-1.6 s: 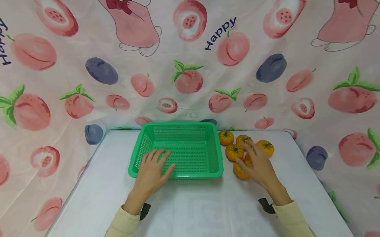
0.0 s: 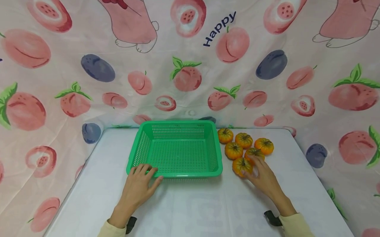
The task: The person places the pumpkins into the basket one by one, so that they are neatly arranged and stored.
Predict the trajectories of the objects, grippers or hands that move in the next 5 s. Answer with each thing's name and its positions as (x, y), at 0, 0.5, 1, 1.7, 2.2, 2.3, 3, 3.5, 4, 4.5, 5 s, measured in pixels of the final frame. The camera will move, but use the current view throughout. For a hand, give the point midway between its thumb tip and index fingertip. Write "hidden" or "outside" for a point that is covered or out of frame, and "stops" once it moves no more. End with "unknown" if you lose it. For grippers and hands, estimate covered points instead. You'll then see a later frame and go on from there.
small orange pumpkin: (242, 167) (242, 167) (242, 167) (240, 168) (241, 165) (241, 164) (239, 155) (230, 151) (222, 146) (212, 145) (200, 144)
right hand: (246, 164) (245, 165) (244, 166) (240, 167) (243, 164) (243, 163) (238, 154) (230, 150) (223, 147) (213, 146) (200, 144)

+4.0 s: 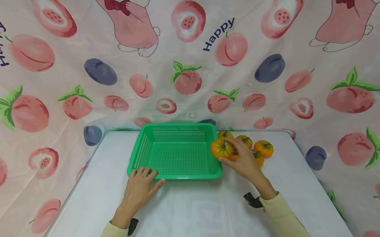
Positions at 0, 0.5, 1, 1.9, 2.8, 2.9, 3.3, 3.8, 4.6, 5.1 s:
small orange pumpkin: (222, 148) (212, 147) (200, 146) (184, 142) (171, 138) (170, 139) (169, 140) (165, 141) (161, 147) (159, 146)
right hand: (223, 149) (212, 147) (200, 146) (183, 141) (172, 138) (172, 138) (170, 139) (166, 140) (163, 145) (163, 144)

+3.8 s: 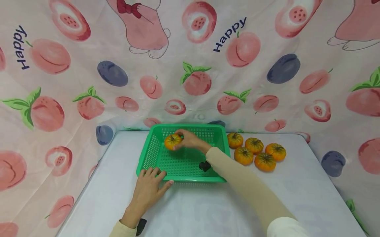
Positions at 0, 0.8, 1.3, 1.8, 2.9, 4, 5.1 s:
right hand: (175, 141) (172, 146) (171, 145) (174, 137) (179, 134) (193, 146) (218, 148)

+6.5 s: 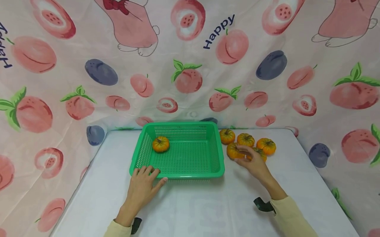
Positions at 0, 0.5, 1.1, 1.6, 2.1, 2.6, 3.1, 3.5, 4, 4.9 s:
small orange pumpkin: (258, 156) (258, 156) (258, 156) (258, 156) (258, 156) (256, 156) (256, 156) (256, 156) (256, 153) (248, 148)
right hand: (236, 153) (246, 154) (257, 154) (261, 154) (261, 155) (260, 154) (259, 155) (259, 155) (258, 152) (250, 148)

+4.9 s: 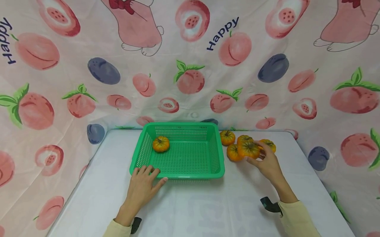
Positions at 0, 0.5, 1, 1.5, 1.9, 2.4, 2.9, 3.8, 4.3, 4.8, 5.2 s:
small orange pumpkin: (249, 149) (243, 147) (235, 144) (225, 141) (217, 138) (207, 135) (199, 136) (187, 134) (184, 134) (182, 138) (181, 140)
right hand: (250, 149) (243, 146) (235, 143) (226, 140) (218, 137) (207, 135) (198, 136) (187, 132) (184, 133) (181, 137) (180, 139)

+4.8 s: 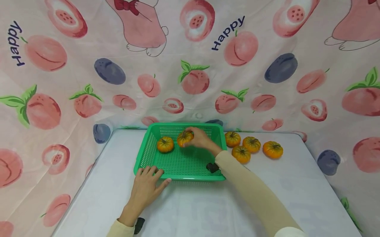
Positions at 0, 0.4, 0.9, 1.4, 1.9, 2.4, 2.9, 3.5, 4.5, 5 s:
right hand: (185, 137) (184, 139) (184, 142) (184, 143) (183, 143) (184, 140) (188, 136) (187, 129) (196, 126) (204, 126)

